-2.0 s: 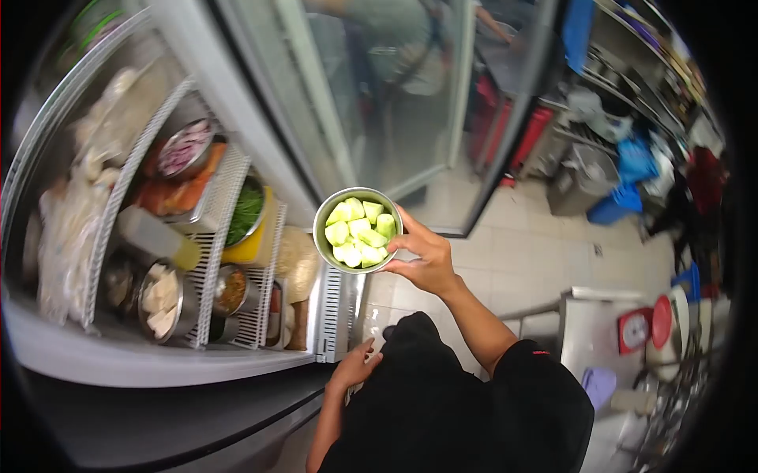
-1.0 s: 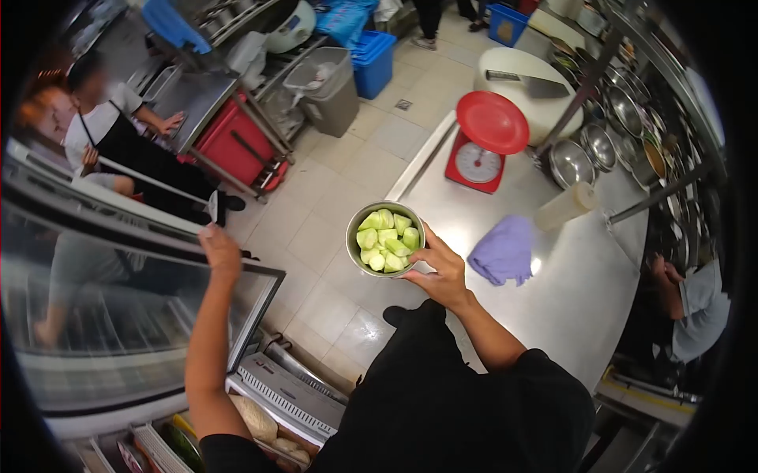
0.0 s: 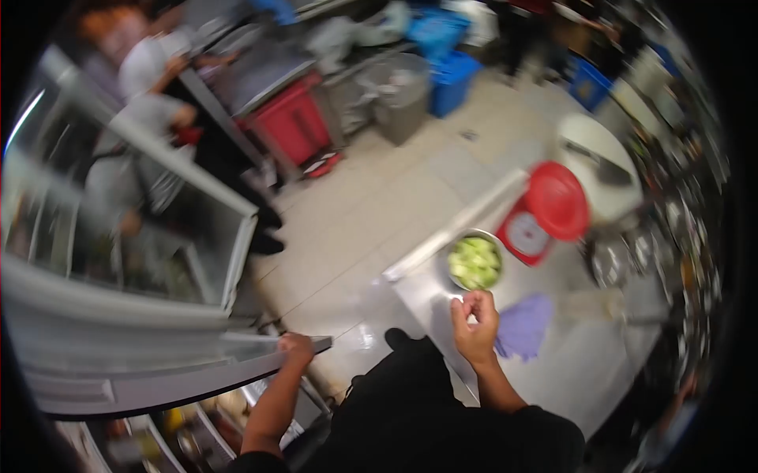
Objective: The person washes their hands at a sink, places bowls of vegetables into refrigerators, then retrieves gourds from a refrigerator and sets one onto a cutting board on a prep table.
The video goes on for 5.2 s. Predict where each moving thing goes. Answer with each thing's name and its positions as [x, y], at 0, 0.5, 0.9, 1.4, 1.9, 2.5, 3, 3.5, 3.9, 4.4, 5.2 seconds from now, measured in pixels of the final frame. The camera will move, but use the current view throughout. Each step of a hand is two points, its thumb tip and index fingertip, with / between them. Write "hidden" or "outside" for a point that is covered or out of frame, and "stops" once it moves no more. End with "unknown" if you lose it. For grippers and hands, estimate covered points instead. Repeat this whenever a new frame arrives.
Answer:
grey-framed glass refrigerator door: [154, 372] [108, 427] [118, 431] [136, 399] stops
white-framed glass refrigerator door: [130, 201] [130, 201] [130, 201] [130, 201] [130, 201] [130, 201] [90, 198] [84, 232] [82, 274] [80, 283] [100, 252]
left hand: [304, 351]/[299, 345] [297, 422]/[287, 418] [285, 448]/[275, 444] [280, 440]/[277, 442] [253, 301]/[259, 301] [264, 321]/[266, 325] [254, 310]/[259, 314] [236, 315]/[252, 324] [223, 295]/[227, 301] [193, 274]/[196, 281] [193, 273]/[195, 274]
right hand: [453, 304]/[463, 300] [333, 330]/[333, 323] [321, 320]/[315, 316] [268, 271]/[275, 280] [175, 222]/[177, 213] [112, 135]/[115, 110] [132, 131]/[140, 126] [115, 153]/[124, 157] [116, 175]/[124, 178] [108, 185]/[114, 194] [111, 186]/[117, 201]

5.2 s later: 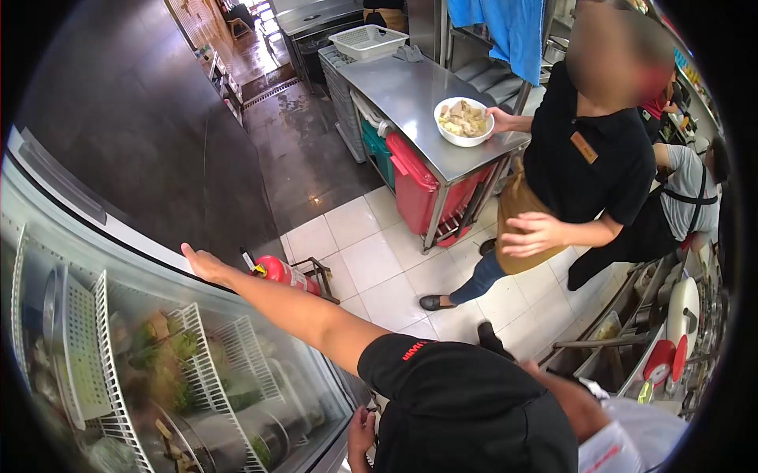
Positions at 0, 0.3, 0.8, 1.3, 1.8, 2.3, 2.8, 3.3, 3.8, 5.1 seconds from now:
white-framed glass refrigerator door: [154, 349] [154, 351] [139, 354] [132, 414] [147, 405] hidden hidden outside stops
left hand: [373, 415]/[363, 407] [375, 414]/[365, 407] [378, 413]/[367, 406] [372, 393]/[363, 393] [429, 319]/[406, 334] [460, 309]/[434, 337] [493, 344]/[486, 357] [474, 359]/[474, 364] [452, 366]/[449, 373] [396, 393]/[398, 397]
right hand: [184, 242]/[190, 267] [186, 244]/[193, 266] [186, 252]/[190, 263] [195, 247]/[202, 262] [281, 217]/[275, 235] [461, 256]/[452, 258] [285, 349]/[284, 350] [145, 338]/[134, 330] stops

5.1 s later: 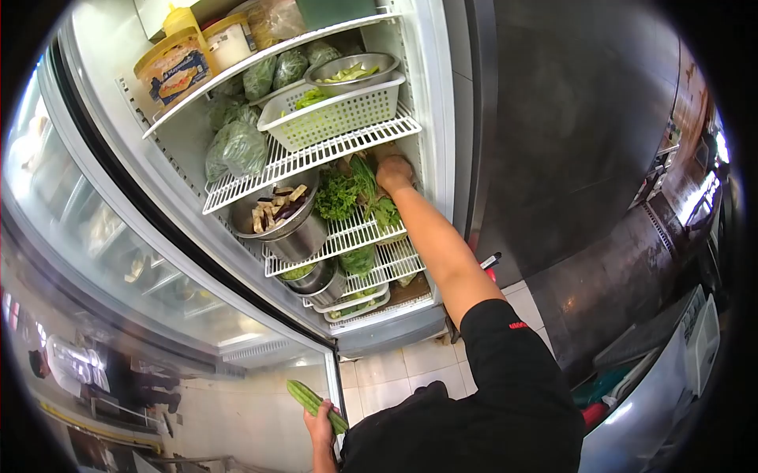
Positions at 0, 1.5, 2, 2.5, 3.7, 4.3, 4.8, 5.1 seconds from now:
short thick ridged gourd: [316, 406] [326, 400] [332, 394] [328, 392] [345, 383] [326, 398] [329, 402] [324, 419]
long ridged gourd with cut end: hidden hidden hidden hidden hidden hidden [389, 185] [399, 226]
paper-wrapped leafy greens: [385, 199] [385, 199] [402, 163] [383, 189] [391, 185] stops
left hand: [328, 402]/[324, 402] [338, 399]/[334, 399] [342, 394]/[337, 394] [338, 391]/[335, 390] [359, 387]/[352, 386] [340, 398]/[334, 398] [342, 403]/[336, 403] [339, 421]/[335, 420]
right hand: [386, 162]/[393, 156] [376, 147]/[377, 136] [364, 150]/[366, 142] [371, 169]/[371, 164] [373, 167]/[378, 163] [379, 153]/[377, 158] [384, 180]/[388, 182] [414, 258]/[408, 252]

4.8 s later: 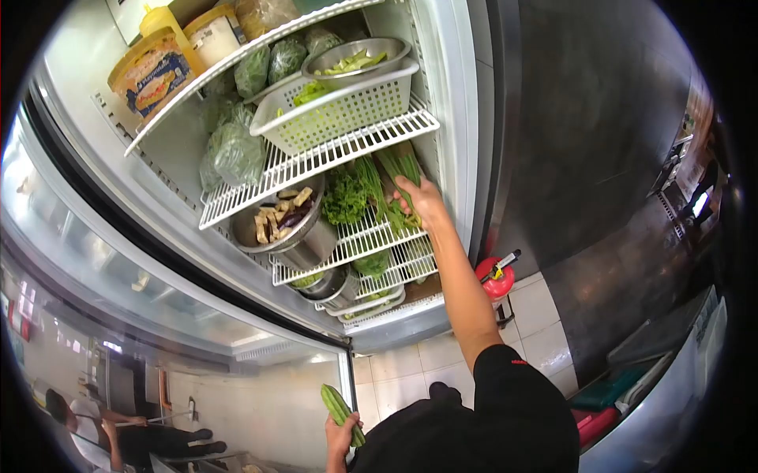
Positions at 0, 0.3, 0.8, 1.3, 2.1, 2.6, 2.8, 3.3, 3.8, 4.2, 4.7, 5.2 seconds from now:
short thick ridged gourd: [342, 415] [338, 430] [364, 457] [403, 452] [542, 449] [586, 471] outside stops
long ridged gourd with cut end: [403, 183] [416, 233] [476, 359] [596, 425] outside [616, 471] stops
small gourd end piece: hidden [440, 266] [477, 402] [583, 463] hidden hidden hidden hidden outside stops
paper-wrapped leafy greens: [399, 201] [399, 201] [399, 201] [399, 201] [399, 201] [399, 201] [399, 201] [399, 201] [399, 201] [399, 201] [410, 168] [403, 163]
left hand: [356, 414]/[350, 413] [353, 432]/[349, 430] [381, 460]/[375, 453] [403, 453]/[415, 443] [553, 459]/[551, 452] outside/[599, 458] outside outside [402, 344]/[405, 326] [378, 210]/[350, 184] [391, 161]/[369, 127] [349, 128]/[345, 109]
right hand: [398, 180]/[401, 182] [432, 269]/[425, 262] [462, 410]/[454, 395] [567, 468]/[570, 456] outside unknown

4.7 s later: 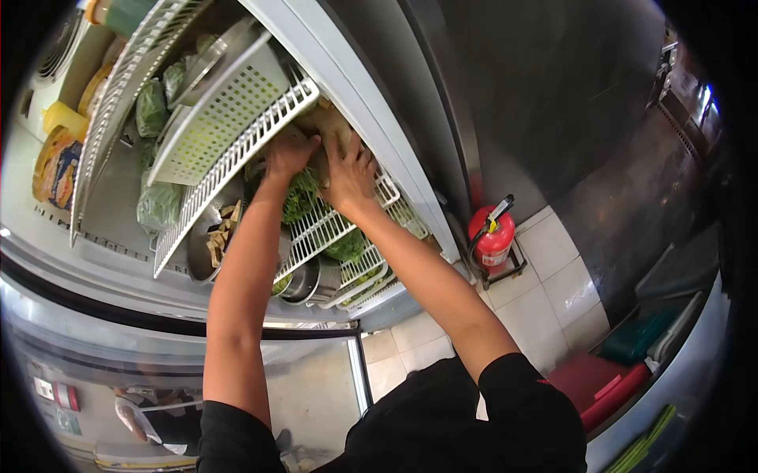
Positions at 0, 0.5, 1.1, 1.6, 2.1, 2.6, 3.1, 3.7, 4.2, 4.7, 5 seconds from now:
white-framed glass refrigerator door: [166, 390] [166, 390] [166, 390] [166, 390] [166, 390] [166, 390] [166, 390] [177, 405] [186, 430] [257, 440] [374, 448]
paper-wrapped leafy greens: [340, 142] [333, 139] [301, 119] [317, 126] [332, 141] [333, 143] [330, 146] [335, 155] [335, 155] hidden hidden
left hand: [318, 140]/[284, 113] [259, 123]/[248, 106] [265, 127]/[262, 111] [270, 126]/[266, 113] [298, 145]/[285, 138] [366, 359]/[360, 345] [350, 416]/[337, 412] [346, 420]/[336, 417] [379, 436]/[362, 419] [399, 461]/[388, 447] [401, 462]/[388, 447]
right hand: [325, 190]/[339, 138] [334, 182]/[340, 146] [275, 135]/[276, 121] [280, 126]/[279, 114] [339, 179]/[336, 151] [336, 181]/[340, 151] [306, 154]/[330, 134] [312, 366]/[328, 363] [388, 443]/[396, 428] outside/[473, 471] outside

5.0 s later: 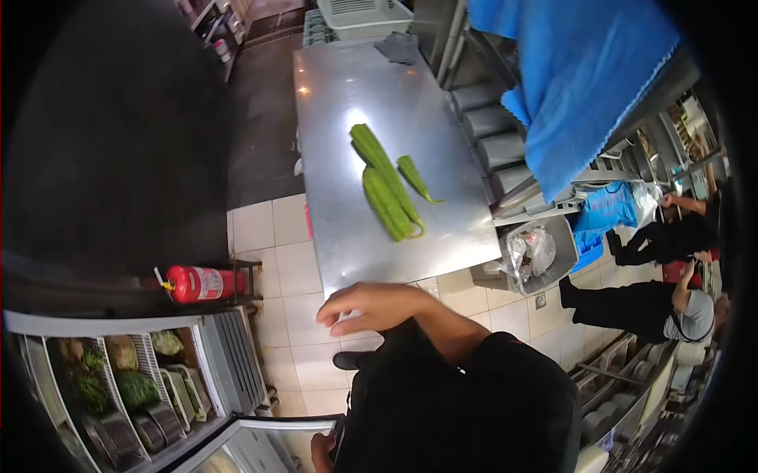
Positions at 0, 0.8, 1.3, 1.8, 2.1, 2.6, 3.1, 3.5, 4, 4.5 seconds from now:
white-framed glass refrigerator door: [267, 449] outside outside hidden hidden hidden hidden hidden hidden hidden
short thick ridged gourd: [386, 205] [386, 205] [356, 221] [367, 268] [477, 346] [556, 360] [580, 328] [599, 323] [628, 364] [647, 386]
long ridged gourd with cut end: [383, 171] [383, 171] [382, 174] [427, 258] [489, 336] [553, 361] [578, 303] [599, 313] [626, 362] [640, 389]
small gourd end piece: [413, 177] [423, 167] [409, 187] [450, 290] [498, 376] [551, 386] [582, 307] hidden hidden hidden
left hand: [337, 432]/[322, 437] [375, 214]/[358, 206] [357, 216]/[351, 212] [367, 251]/[383, 249] [488, 340]/[499, 334] [566, 359]/[567, 354] [581, 341]/[587, 322] [602, 332]/[604, 322] [626, 373]/[628, 369] [650, 392]/[646, 390]
right hand: [338, 332]/[326, 322] [422, 180]/[428, 174] [399, 203]/[411, 192] [439, 305]/[433, 291] [481, 386]/[480, 368] [543, 389]/[542, 380] [579, 313]/[573, 308] [570, 352]/[568, 351] [597, 392]/[593, 388] [641, 393]/[641, 386]

